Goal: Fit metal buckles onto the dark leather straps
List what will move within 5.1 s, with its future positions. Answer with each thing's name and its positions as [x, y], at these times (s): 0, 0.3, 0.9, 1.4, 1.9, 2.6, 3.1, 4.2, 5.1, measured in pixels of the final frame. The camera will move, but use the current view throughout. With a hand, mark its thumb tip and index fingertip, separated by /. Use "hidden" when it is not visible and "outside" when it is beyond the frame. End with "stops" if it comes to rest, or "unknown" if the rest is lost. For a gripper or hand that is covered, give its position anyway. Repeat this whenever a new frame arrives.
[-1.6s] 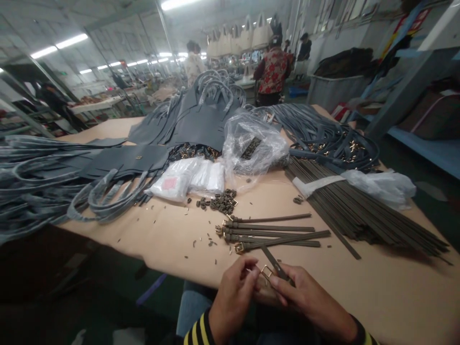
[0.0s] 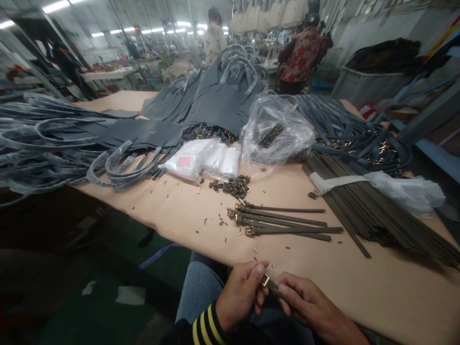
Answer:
dark leather strap: [277, 290] [273, 283] [271, 281] [278, 286] [278, 295] [269, 293] [269, 290] [275, 295] [268, 292]
gold metal buckle: [265, 281] [273, 285] [265, 273] [267, 274] [271, 291] [265, 289] stops
left hand: [266, 263]/[273, 266] [273, 271]/[272, 259] [260, 257]/[270, 272] [268, 264]/[261, 270] [266, 273]/[264, 287] [266, 278]/[260, 290] [261, 273]/[259, 285] [261, 280]/[258, 283] [258, 287]/[274, 282]
right hand: [275, 284]/[283, 309] [275, 278]/[278, 299] [268, 272]/[269, 289] [263, 279]/[267, 274] [272, 280]/[272, 288] [267, 290]/[264, 286] [265, 284]/[264, 286] [266, 289]/[259, 285] [268, 286]/[271, 294]

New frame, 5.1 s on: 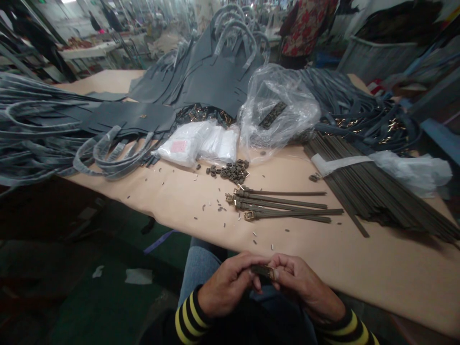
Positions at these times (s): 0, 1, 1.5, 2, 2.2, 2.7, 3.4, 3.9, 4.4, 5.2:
dark leather strap: [267, 273] [271, 278] [282, 276] [281, 276] [281, 278] [284, 285] [282, 276] [270, 255] [270, 211] [279, 216]
gold metal buckle: [264, 272] [269, 277] [268, 275] [269, 270] [268, 272] [271, 282] [262, 274] [256, 250] [236, 228] [248, 236]
small dark keeper loop: hidden hidden hidden hidden hidden hidden hidden hidden [244, 170] [271, 233]
left hand: [258, 269]/[274, 264] [270, 273]/[264, 273] [270, 272]/[265, 270] [261, 269]/[265, 276] [261, 274]/[267, 278] [276, 293]/[266, 273] [273, 279]/[267, 270] [264, 249]/[264, 260] [242, 223]/[242, 234] [251, 233]/[250, 243]
right hand: [268, 268]/[271, 275] [266, 273]/[270, 278] [267, 275]/[267, 277] [271, 275]/[273, 275] [271, 277]/[272, 277] [273, 291]/[278, 296] [282, 282]/[278, 288] [273, 257]/[268, 262] [250, 171]/[243, 171] [270, 233]/[264, 235]

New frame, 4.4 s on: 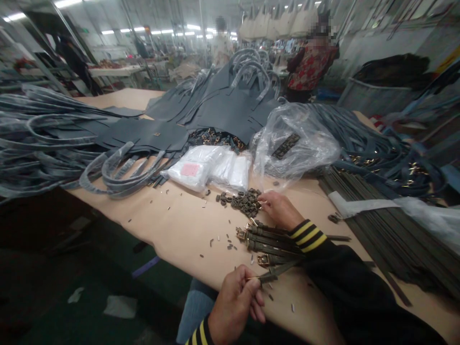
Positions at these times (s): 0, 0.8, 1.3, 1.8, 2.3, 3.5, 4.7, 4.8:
dark leather strap: [295, 263] [306, 271] [324, 289] [326, 289] [325, 290] outside outside outside
gold metal buckle: [252, 280] [265, 289] [270, 306] [275, 309] [281, 320] [277, 330] [271, 327] [270, 328]
small dark keeper loop: [259, 202] [298, 295] [304, 315] [293, 320] [295, 327] hidden hidden hidden
left hand: [262, 275]/[258, 288] [273, 292]/[270, 304] [285, 314]/[282, 328] [285, 318]/[285, 333] [298, 342]/[298, 318] outside/[296, 339] [285, 338]/outside [284, 339]/outside
right hand: [265, 204]/[257, 203] [297, 296]/[288, 296] [308, 316]/[298, 312] [303, 326]/[287, 315] [299, 328]/[298, 333] [295, 339]/outside outside outside

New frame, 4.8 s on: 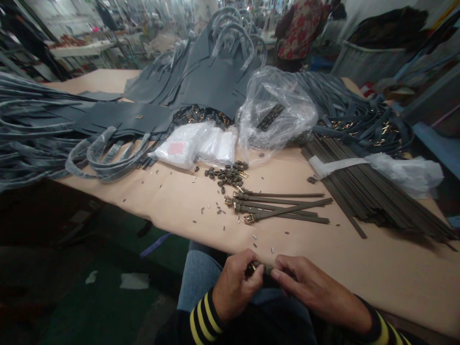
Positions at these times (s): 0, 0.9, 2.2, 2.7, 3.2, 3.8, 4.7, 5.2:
dark leather strap: [309, 288] [277, 269] [290, 211] [292, 216] stops
gold metal buckle: [254, 267] hidden [248, 215] [243, 222] stops
dark leather strap: [343, 208] [343, 208] [333, 186] [333, 219] [276, 270] [272, 268] [318, 246] [288, 253]
left hand: [261, 268]/[260, 276] [262, 258]/[264, 269] [252, 221]/[258, 213] [260, 231]/[263, 221] [227, 226]/[232, 240] [226, 233]/[223, 249] unknown
right hand: [270, 269]/[283, 286] [269, 266]/[284, 281] [331, 184]/[330, 187] [343, 234]/[341, 243] unknown

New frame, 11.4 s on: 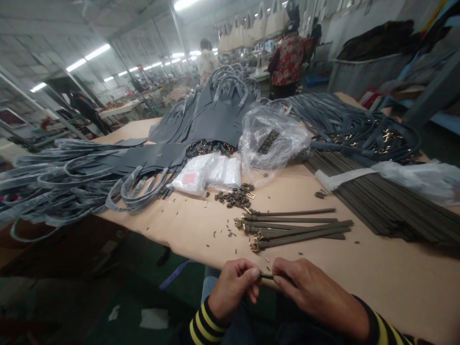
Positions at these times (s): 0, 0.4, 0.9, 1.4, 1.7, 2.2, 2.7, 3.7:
dark leather strap: [272, 277] [272, 274] [289, 240] [302, 233] [309, 238] [297, 261] [293, 284] [291, 293]
gold metal buckle: [251, 196] [251, 196] [251, 196] [257, 192] [261, 193] [278, 254] [276, 285] [276, 300]
left hand: [263, 269]/[261, 281] [270, 264]/[265, 274] [259, 215]/[261, 220] [257, 192]/[259, 194] [267, 190]/[265, 194] [282, 254]/[276, 251] [277, 276]/[277, 288] [277, 291]/[283, 309]
right hand: [275, 277]/[275, 287] [269, 278]/[262, 270] [286, 237]/[291, 255] [292, 224]/[287, 232] [294, 223]/[290, 228] [276, 260]/[279, 269] [273, 282]/[279, 303] [268, 292]/[282, 320]

